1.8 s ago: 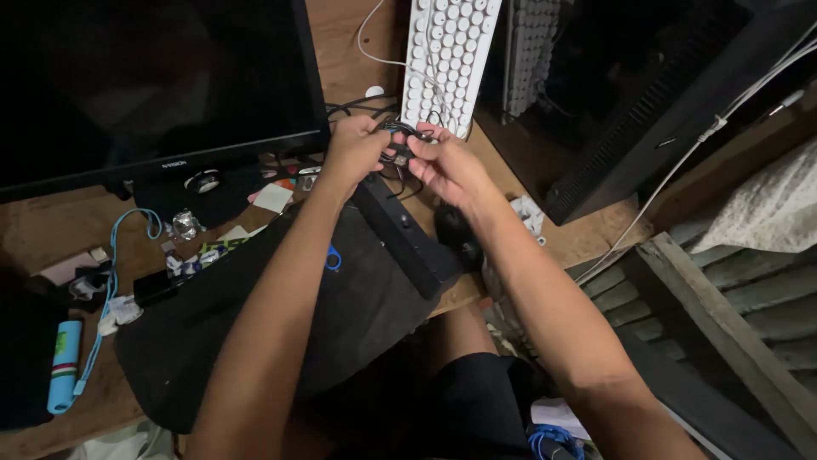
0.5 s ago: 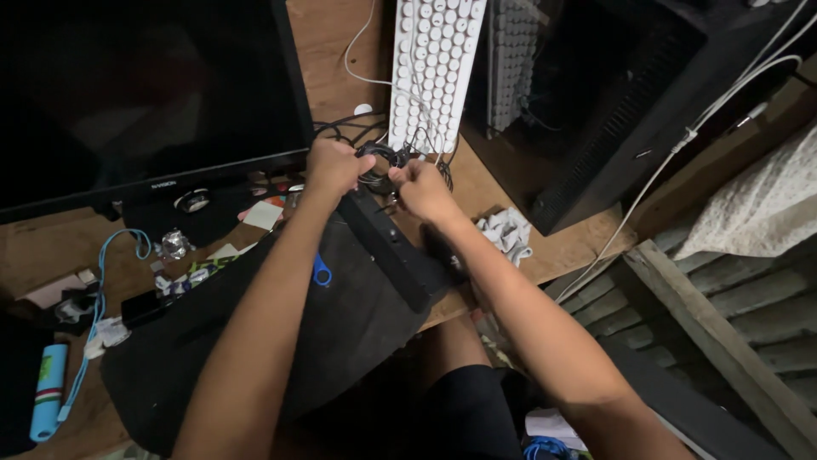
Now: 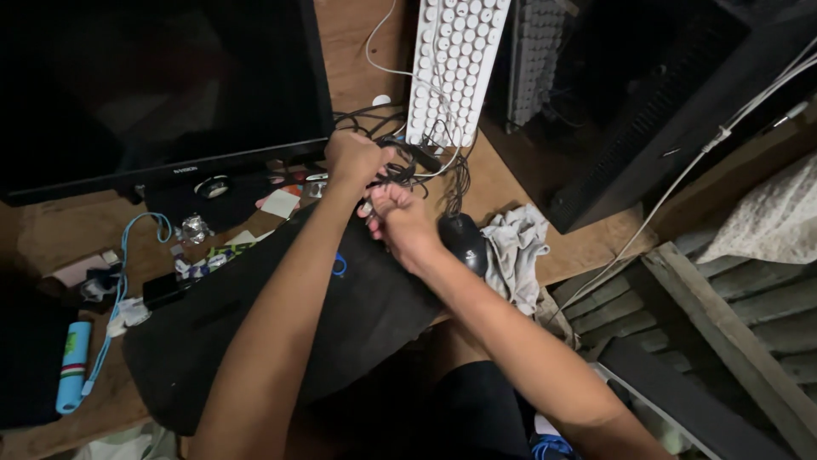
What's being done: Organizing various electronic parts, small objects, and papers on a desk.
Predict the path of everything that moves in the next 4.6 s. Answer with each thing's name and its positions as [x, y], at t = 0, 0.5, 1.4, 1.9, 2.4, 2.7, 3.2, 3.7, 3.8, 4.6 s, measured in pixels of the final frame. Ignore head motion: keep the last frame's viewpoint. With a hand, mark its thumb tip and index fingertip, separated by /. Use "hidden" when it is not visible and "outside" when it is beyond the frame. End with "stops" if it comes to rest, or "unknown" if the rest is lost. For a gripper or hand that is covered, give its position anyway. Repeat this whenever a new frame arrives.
coiled black cable: [401, 164] [406, 152] [407, 163] [395, 169] [404, 183] [405, 190] [407, 188] [399, 198] [395, 208] [440, 178]
black soundbar speaker: [404, 246] [404, 246] [404, 246] [404, 246] [404, 246] [404, 246] [404, 246] [404, 246] [404, 246] [443, 221]
left hand: [390, 150]/[382, 157] [399, 152]/[389, 155] [385, 172]/[382, 155] [380, 173]/[377, 168] [397, 171]/[392, 180] [398, 171]/[387, 181] [393, 197]/[386, 190] [376, 194]/[381, 184] [374, 194]/[371, 189] [414, 155]/[414, 158]
right hand: [375, 189]/[364, 196] [394, 176]/[388, 169] [400, 172]/[402, 169] [396, 182]/[389, 169] [410, 189]/[405, 188] [401, 182]/[395, 183] [401, 208]/[416, 181] [422, 215]/[417, 196] [421, 227]/[408, 210] [415, 195]/[443, 161]

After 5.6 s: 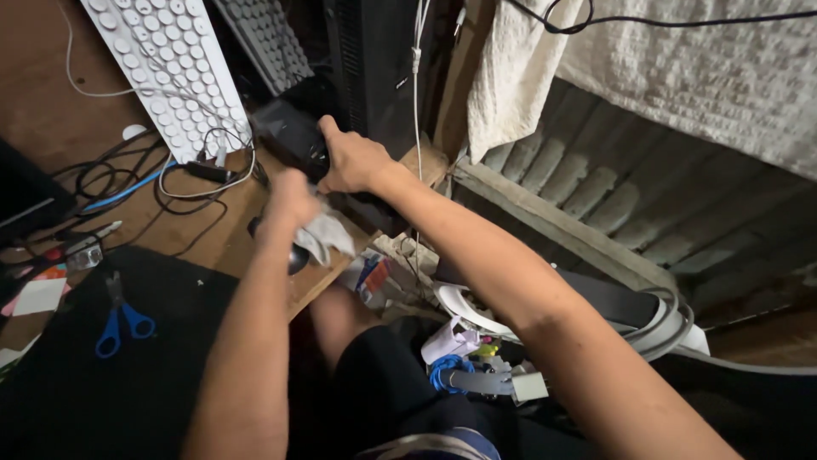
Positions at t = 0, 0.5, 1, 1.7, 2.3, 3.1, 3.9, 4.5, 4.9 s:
black soundbar speaker: [329, 164] [319, 182] [330, 168] stops
light gray cloth: [324, 235] [235, 193] [191, 225] [206, 209] [232, 232] stops
blue-handled scissors: [121, 316] [121, 316] [121, 316] [121, 316] [121, 316] [121, 316] [88, 297] stops
black-handled scissors with red pivot: [61, 252] [61, 252] [61, 252] [61, 252] [61, 252] [61, 252] [61, 252] [104, 262] [138, 279]
silver pill blister pack: [84, 256] [84, 256] [84, 256] [84, 256] [67, 274] [139, 300] [151, 302] [160, 304] [160, 304]
left hand: [308, 198]/[305, 189] [212, 171]/[195, 161] [176, 197]/[161, 184] [100, 297]/[90, 293] [105, 327]/[70, 298] [152, 302]/[136, 298] [98, 281]/[78, 264] [104, 273]/[75, 272] [131, 250]/[142, 261]
right hand: [322, 191]/[324, 131] [322, 191]/[315, 150] [327, 177]/[317, 135] [183, 225]/[162, 192] [123, 257]/[96, 250] [173, 302]/[170, 284] [159, 284]/[175, 286] [144, 272]/[157, 272] [134, 247]/[142, 272]

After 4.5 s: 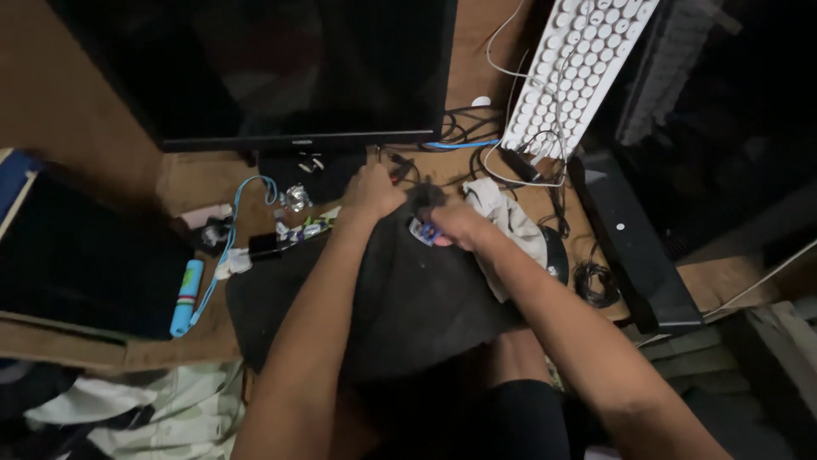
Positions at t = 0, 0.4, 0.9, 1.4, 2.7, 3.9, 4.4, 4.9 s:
blue-handled scissors: [433, 231] [438, 227] hidden hidden [421, 288] [437, 315] [523, 406] outside
black-handled scissors with red pivot: [415, 192] [420, 216] hidden hidden [420, 231] [410, 268] [537, 347] outside
left hand: [399, 193]/[385, 179] [424, 191]/[420, 201] [447, 193]/[429, 199] [432, 201]/[424, 207] [425, 272]/[434, 249] [413, 280]/[407, 251] [550, 336]/[538, 326] outside
right hand: [419, 212]/[422, 216] [429, 191]/[419, 211] [425, 198]/[429, 197] [425, 203]/[434, 195] [414, 288]/[438, 278] [440, 322]/[459, 319] [518, 405]/[534, 406] outside

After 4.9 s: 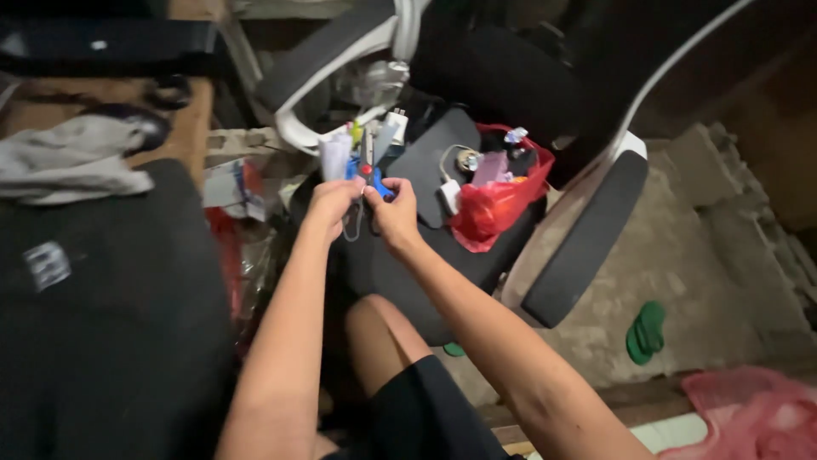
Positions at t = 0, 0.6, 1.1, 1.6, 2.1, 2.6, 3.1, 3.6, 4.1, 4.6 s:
blue-handled scissors: [378, 184] [396, 200] [374, 221] [378, 214] stops
black-handled scissors with red pivot: [364, 179] [391, 182] [371, 210] [361, 239] stops
red plastic bag: [498, 202] [498, 202] [498, 202] [481, 201] [486, 198] [467, 221] [475, 231] stops
white charger with coiled cord: [451, 195] [451, 195] [451, 195] [451, 195] [451, 195] [451, 195] [451, 195] [436, 219] [439, 174] [452, 161]
small gray mouse pad: [434, 160] [434, 160] [434, 160] [434, 160] [434, 160] [434, 160] [443, 145] [447, 116] stops
left hand: [361, 186]/[364, 188] [346, 165]/[347, 173] [356, 190]/[355, 190] [402, 200]/[399, 192] [460, 215]/[461, 208] [443, 192]/[429, 211] [436, 202]/[425, 177] [435, 197]/[407, 194] [432, 163]/[413, 156] [447, 154]/[443, 134]
right hand: [366, 185]/[382, 183] [385, 201]/[400, 196] [367, 223]/[380, 217] [453, 191]/[462, 179] [484, 167]/[479, 166] [488, 183]/[493, 178] [496, 179]/[497, 173] [450, 199]/[461, 186] [439, 150]/[446, 149] [459, 150]/[471, 131]

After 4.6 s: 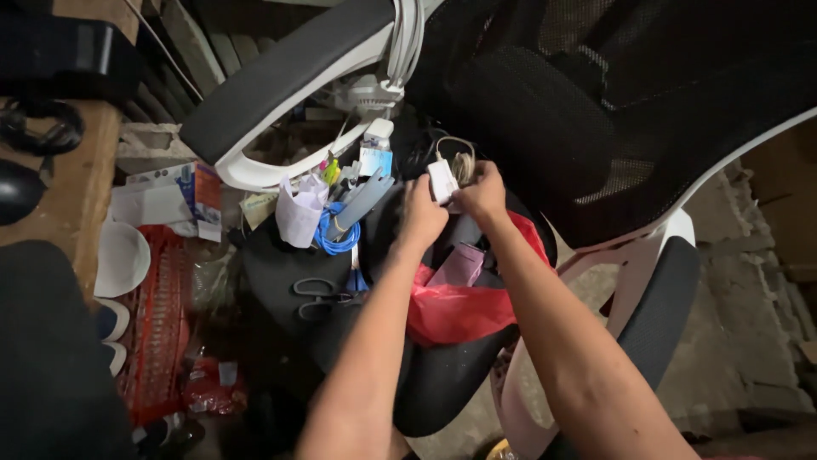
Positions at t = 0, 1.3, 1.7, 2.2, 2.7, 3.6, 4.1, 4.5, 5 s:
white charger with coiled cord: [443, 180] [432, 187] [431, 188] [432, 190] [431, 202] stops
small gray mouse pad: [457, 227] [441, 212] [440, 215] [441, 216] [419, 233] stops
left hand: [439, 198]/[435, 172] [418, 201]/[406, 174] [419, 197]/[404, 178] [411, 189]/[404, 181] [447, 222]/[448, 222] [415, 276]/[409, 269] [425, 299]/[421, 292] [429, 301]/[421, 295] [436, 262]/[429, 257]
right hand: [453, 191]/[469, 167] [429, 196]/[441, 193] [435, 193]/[444, 192] [440, 194]/[451, 192] [453, 223]/[456, 232] [461, 302]/[451, 299] [494, 242]/[501, 235] [503, 234]/[517, 207] [517, 226]/[517, 222]

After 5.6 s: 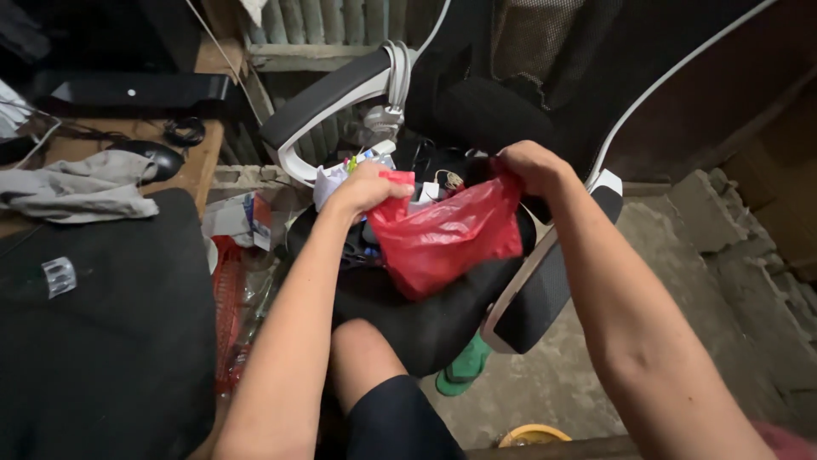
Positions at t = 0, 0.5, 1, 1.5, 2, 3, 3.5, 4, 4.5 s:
silver pill blister pack: [59, 276] [59, 276] [59, 276] [59, 276] [59, 276] [59, 276] [57, 279] [56, 282] [115, 223]
red plastic bag: [447, 236] [407, 230] [420, 218] [467, 224] [461, 241] [442, 225] stops
left hand: [408, 190]/[405, 192] [352, 182]/[345, 181] [353, 185]/[358, 186] [391, 191]/[383, 187] [398, 220]/[397, 208] [314, 199]/[307, 150] [128, 262]/[83, 225] [64, 309]/[41, 309] [113, 266]/[69, 237]
right hand: [495, 170]/[499, 179] [454, 188]/[461, 179] [514, 161]/[512, 154] [543, 163]/[538, 149] [506, 232]/[499, 201] [413, 178]/[392, 158] [218, 223]/[202, 208] [73, 285]/[59, 244] [126, 233]/[137, 220]

